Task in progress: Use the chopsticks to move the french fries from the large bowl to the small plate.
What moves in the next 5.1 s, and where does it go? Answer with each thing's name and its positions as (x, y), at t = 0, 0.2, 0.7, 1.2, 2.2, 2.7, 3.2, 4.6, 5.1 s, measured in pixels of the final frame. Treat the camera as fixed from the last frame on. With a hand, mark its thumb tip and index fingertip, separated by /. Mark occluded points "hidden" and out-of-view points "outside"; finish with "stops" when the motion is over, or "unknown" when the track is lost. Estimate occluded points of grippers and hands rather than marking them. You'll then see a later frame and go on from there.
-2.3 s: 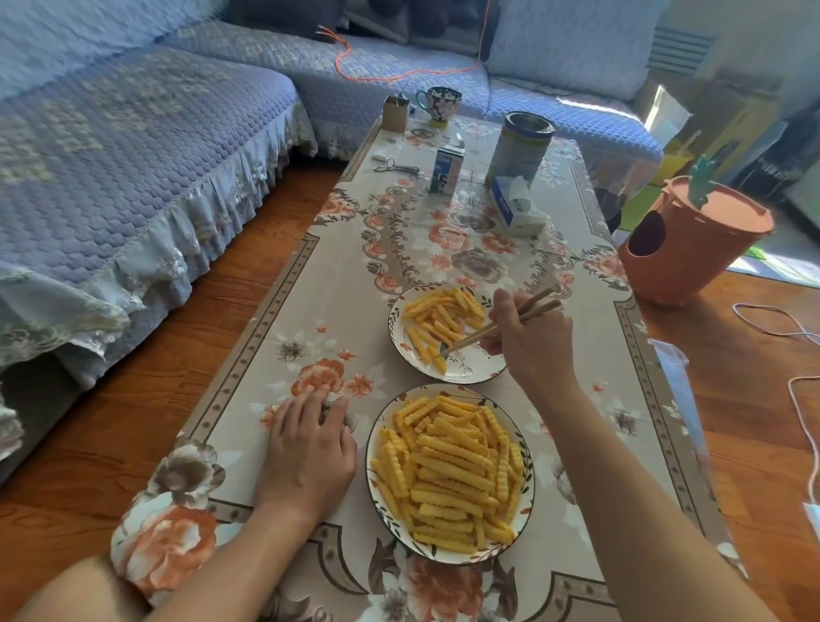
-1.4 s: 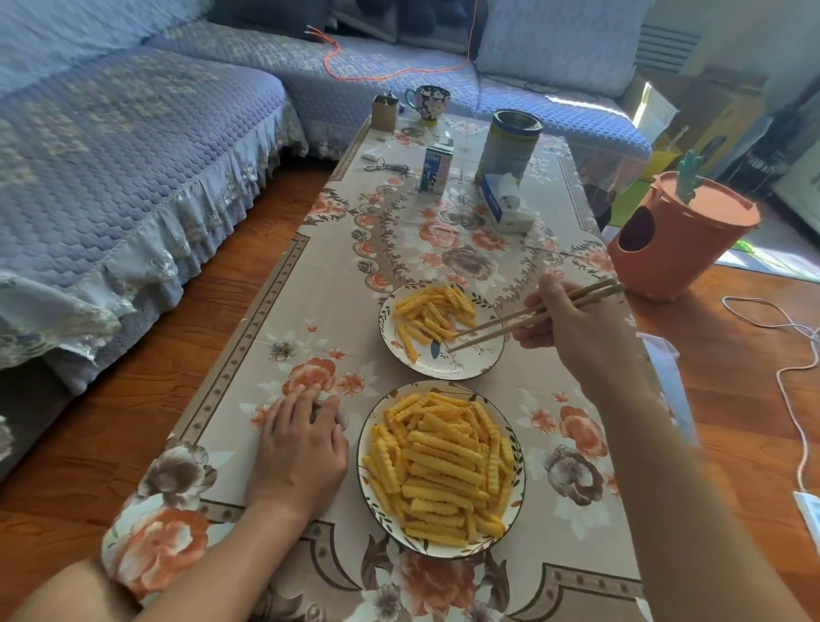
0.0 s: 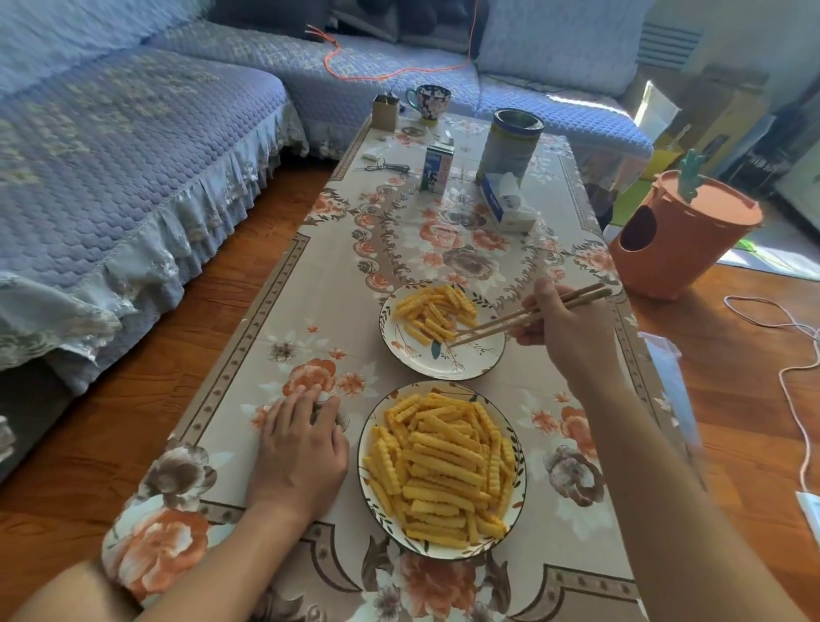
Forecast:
pair of wooden chopsticks: (529, 317) (501, 314) (537, 334) (616, 381) (515, 334) (604, 409) (562, 329) (591, 345) (519, 313)
crinkle-cut french fry: (418, 333) (418, 333) (450, 359) hidden hidden hidden hidden hidden hidden
crinkle-cut french fry: hidden hidden hidden (436, 336) (437, 363) hidden hidden hidden hidden
right hand: (540, 278)/(523, 306) (500, 282)/(487, 307) (556, 289)/(529, 327) (632, 331)/(605, 365) (527, 290)/(507, 326) (626, 354)/(593, 394) (582, 291)/(559, 316) (614, 308)/(586, 331) (531, 281)/(512, 306)

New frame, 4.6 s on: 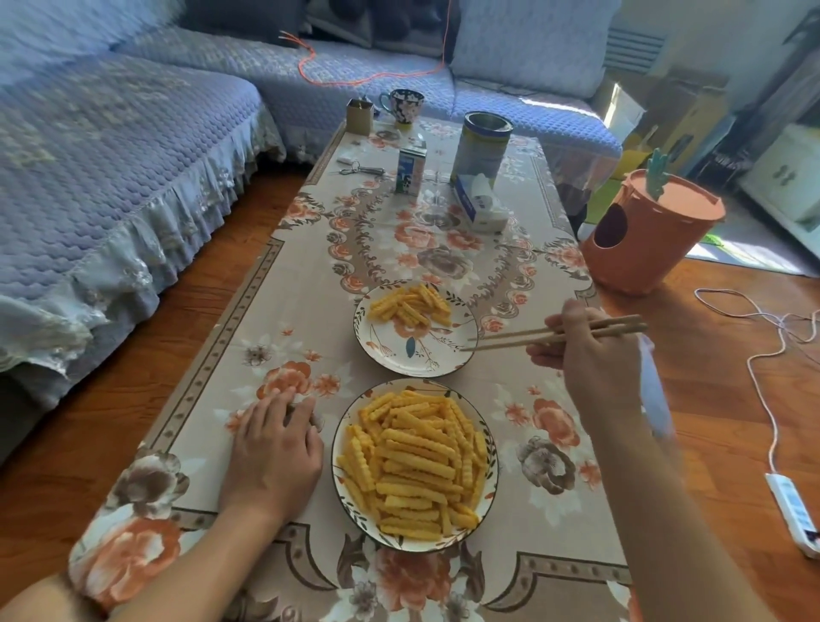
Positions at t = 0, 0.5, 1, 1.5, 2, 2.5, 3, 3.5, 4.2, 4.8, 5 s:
pair of wooden chopsticks: (552, 336) (487, 308) (500, 318) (461, 336) (488, 314) (465, 304) (499, 329) (497, 334) (511, 363) (482, 320) (481, 322)
crinkle-cut french fry: hidden hidden hidden hidden hidden hidden (435, 347) (433, 346) (427, 412) hidden hidden
right hand: (572, 300)/(547, 323) (497, 277)/(480, 302) (507, 287)/(493, 308) (471, 284)/(458, 327) (493, 273)/(479, 305) (468, 273)/(453, 300) (510, 291)/(491, 320) (506, 300)/(488, 324) (523, 308)/(502, 352) (491, 285)/(476, 312) (490, 287)/(473, 318)

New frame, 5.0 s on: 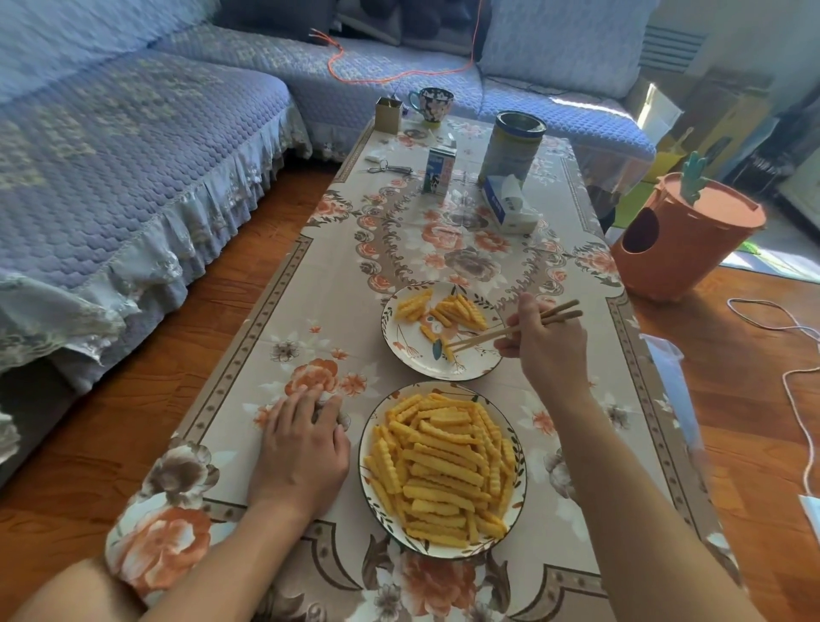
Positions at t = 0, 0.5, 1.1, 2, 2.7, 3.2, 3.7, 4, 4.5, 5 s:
pair of wooden chopsticks: (515, 328) (515, 336) (546, 330) (534, 336) (498, 305) (558, 339) (559, 357) (561, 344) (491, 308) (498, 298)
crinkle-cut french fry: hidden hidden (444, 319) (444, 319) (440, 316) (443, 368) hidden hidden hidden hidden
left hand: (334, 432)/(333, 406) (336, 433)/(334, 409) (335, 432)/(333, 407) (335, 432)/(334, 408) (335, 432)/(334, 407) (335, 432)/(334, 406) (335, 429)/(334, 408) (338, 428)/(335, 418) (334, 381)/(330, 372) (331, 381)/(328, 370)
right hand: (526, 293)/(507, 323) (527, 303)/(506, 330) (555, 285)/(535, 318) (542, 291)/(524, 327) (504, 275)/(490, 298) (579, 294)/(546, 330) (572, 310)/(549, 343) (578, 318)/(545, 333) (497, 281)/(480, 294) (504, 268)/(486, 287)

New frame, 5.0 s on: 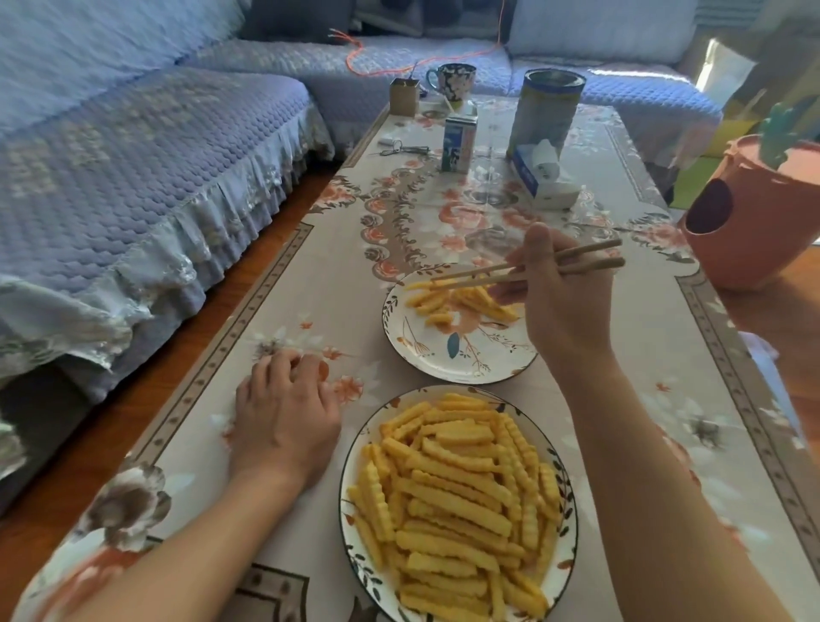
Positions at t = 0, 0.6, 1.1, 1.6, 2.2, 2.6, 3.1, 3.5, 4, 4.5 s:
pair of wooden chopsticks: (525, 268) (604, 351) (576, 281) (576, 284) (484, 378) (607, 286) (553, 271) (545, 269) (744, 321) (634, 333)
crinkle-cut french fry: hidden hidden hidden hidden hidden hidden hidden (468, 285) (498, 416) hidden
left hand: (319, 386)/(317, 372) (323, 386)/(317, 374) (321, 388)/(316, 377) (321, 386)/(317, 375) (320, 387)/(316, 374) (321, 386)/(315, 373) (322, 386)/(316, 372) (322, 387)/(317, 375) (315, 391)/(313, 378) (312, 451)/(328, 448)
right hand: (531, 225)/(508, 253) (590, 255)/(571, 339) (576, 232)/(554, 270) (593, 222)/(558, 273) (470, 296)/(460, 362) (626, 229)/(592, 269) (559, 226)/(539, 259) (554, 220)/(529, 260) (788, 179)/(690, 302) (680, 242)/(625, 312)

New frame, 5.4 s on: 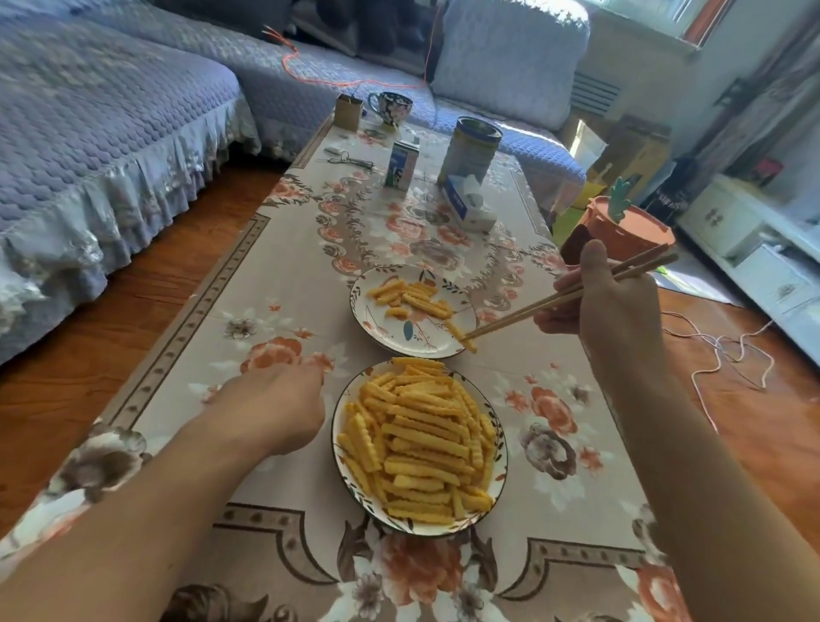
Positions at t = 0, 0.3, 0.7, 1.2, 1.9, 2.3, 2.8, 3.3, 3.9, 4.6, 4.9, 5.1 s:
pair of wooden chopsticks: (571, 295) (615, 374) (577, 336) (512, 328) (633, 342) (491, 284) (510, 296) (625, 405) (504, 303) (617, 387) (642, 377) (560, 317)
crinkle-cut french fry: (460, 336) (496, 411) hidden hidden hidden hidden hidden hidden hidden hidden hidden hidden
crinkle-cut french fry: hidden hidden hidden (426, 308) (426, 308) (426, 308) (434, 320) (497, 434) (493, 420) stops
crinkle-cut french fry: hidden hidden hidden hidden hidden hidden (426, 326) (426, 326) (425, 324) (488, 435) hidden hidden
left hand: (315, 389)/(317, 377) (318, 396)/(317, 389) (320, 405)/(330, 394) (304, 402)/(323, 387) (315, 404)/(328, 387) (321, 402)/(329, 389) (319, 403)/(329, 391) (335, 406)/(337, 391) (335, 403)/(334, 402) (337, 409)/(338, 401) stops
right hand: (594, 244)/(558, 284) (647, 316)/(602, 364) (599, 289)/(563, 322) (521, 281)/(499, 318) (652, 286)/(616, 329) (493, 251)/(480, 277) (529, 252)/(505, 291) (666, 340)/(614, 390) (515, 264)/(497, 292) (644, 325)/(603, 380) (667, 321)/(624, 360) (574, 280)/(551, 301)

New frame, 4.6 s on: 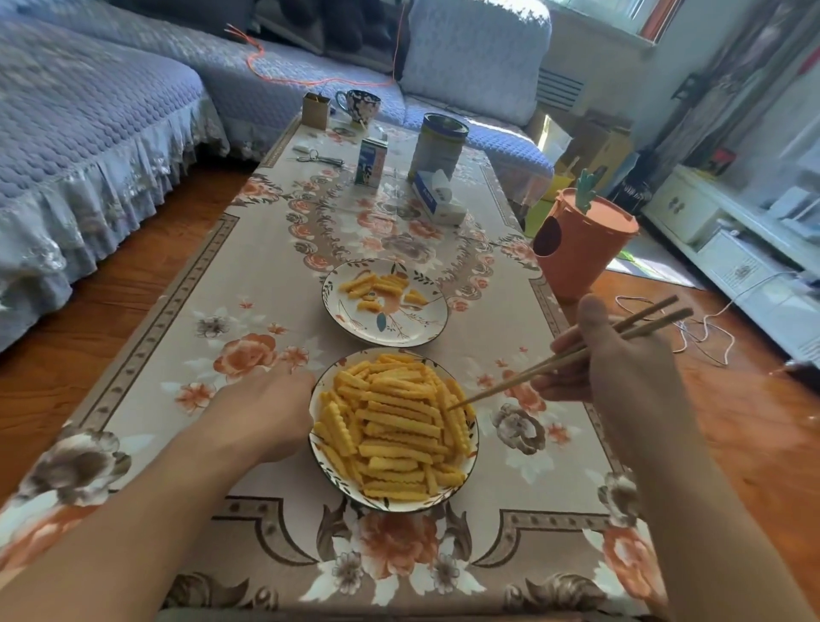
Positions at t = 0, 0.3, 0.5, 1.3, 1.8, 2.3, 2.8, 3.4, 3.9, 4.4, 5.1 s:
pair of wooden chopsticks: (568, 358) (589, 347) (518, 298) (463, 300) (496, 283) (459, 279) (426, 326) (429, 277) (453, 294) (473, 268) (431, 270)
short french fry piece: (369, 305) (369, 305) (369, 305) (369, 305) (369, 305) (369, 305) (369, 305) (368, 304) (350, 363) hidden hidden
left hand: (311, 398)/(312, 391) (312, 400)/(314, 395) (309, 399)/(313, 394) (282, 392)/(306, 375) (278, 395)/(311, 373) (282, 392)/(309, 375) (281, 393)/(309, 372) (282, 392)/(308, 370) (278, 391)/(305, 371) stops
right hand: (588, 299)/(555, 353) (608, 294)/(574, 333) (529, 262)/(509, 283) (478, 245)/(454, 292) (502, 236)/(479, 272) (469, 241)/(451, 273) (421, 270)/(412, 320) (429, 246)/(417, 271) (457, 238)/(438, 288) (469, 216)/(455, 254) (439, 236)/(425, 266)

